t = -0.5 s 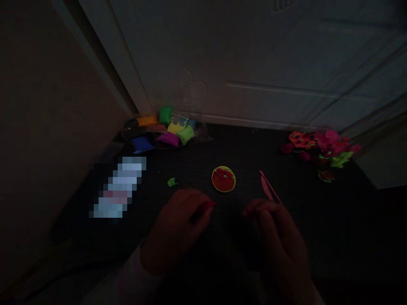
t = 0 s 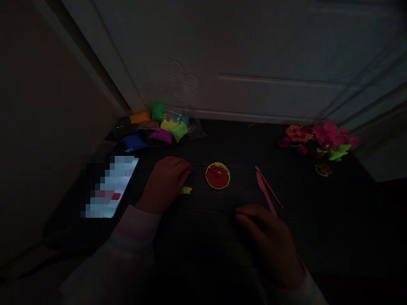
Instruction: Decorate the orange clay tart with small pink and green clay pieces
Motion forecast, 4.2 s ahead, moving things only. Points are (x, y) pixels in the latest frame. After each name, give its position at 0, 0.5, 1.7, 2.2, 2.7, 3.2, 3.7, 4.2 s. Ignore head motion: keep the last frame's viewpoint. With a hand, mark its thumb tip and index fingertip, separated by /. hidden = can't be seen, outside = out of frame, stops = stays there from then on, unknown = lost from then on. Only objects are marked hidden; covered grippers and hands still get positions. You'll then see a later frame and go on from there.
tiny pink clay piece: (237, 216) (239, 221) (236, 220) (236, 227) hidden hidden hidden (242, 207)
left hand: (190, 171)/(192, 168) (191, 171)/(192, 164) (188, 170)/(190, 166) (200, 194)/(205, 181) (197, 197)/(205, 188) (199, 198)/(205, 189) stops
right hand: (239, 216)/(236, 213) (238, 220)/(239, 221) (238, 220)/(235, 217) (235, 224)/(238, 225) (239, 218)/(237, 213) (245, 232)/(240, 207) (240, 233)/(235, 211) (241, 232)/(237, 209)

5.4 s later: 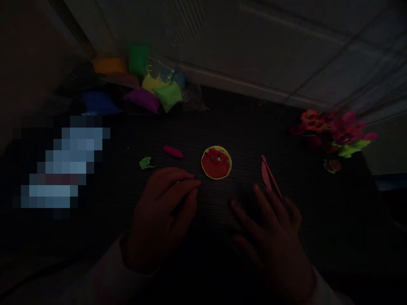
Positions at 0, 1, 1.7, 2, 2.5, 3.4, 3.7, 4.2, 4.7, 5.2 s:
left hand: (191, 191)/(201, 185) (192, 191)/(201, 184) (194, 192)/(202, 184) (193, 191)/(202, 184) (194, 191)/(202, 186) (197, 191)/(195, 202) (196, 190)/(192, 199) (199, 188)/(197, 167) (192, 189)/(190, 192) (180, 193)/(184, 202)
right hand: (231, 235)/(229, 208) (230, 242)/(227, 210) (228, 243)/(225, 207) (227, 243)/(225, 208) (227, 242)/(225, 207) (224, 242)/(221, 208) (223, 244)/(220, 208) (227, 244)/(223, 205) (222, 239)/(216, 208) (221, 227)/(214, 201)

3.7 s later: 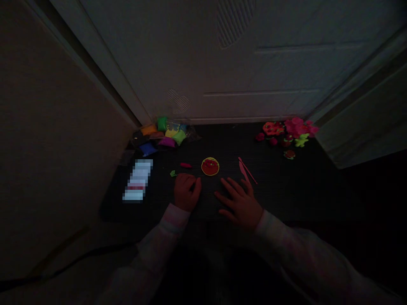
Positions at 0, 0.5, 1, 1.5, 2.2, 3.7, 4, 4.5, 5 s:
left hand: (199, 180)/(198, 186) (201, 180)/(198, 170) (197, 179)/(197, 182) (191, 180)/(194, 186) (196, 183)/(194, 177) (196, 182)/(195, 188) stops
right hand: (220, 210)/(216, 192) (221, 207)/(218, 190) (220, 208)/(213, 191) (221, 205)/(214, 190) (221, 206)/(216, 190) (219, 208)/(214, 192) (218, 208)/(215, 190) (222, 199)/(223, 182) (220, 191)/(223, 189)

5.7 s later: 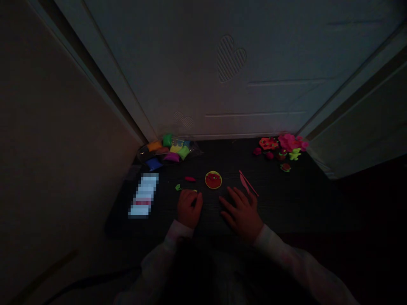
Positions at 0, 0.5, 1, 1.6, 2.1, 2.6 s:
right hand: (222, 212)/(220, 199) (223, 214)/(222, 198) (224, 210)/(224, 195) (223, 211)/(223, 195) (225, 211)/(223, 195) (234, 204)/(228, 194)

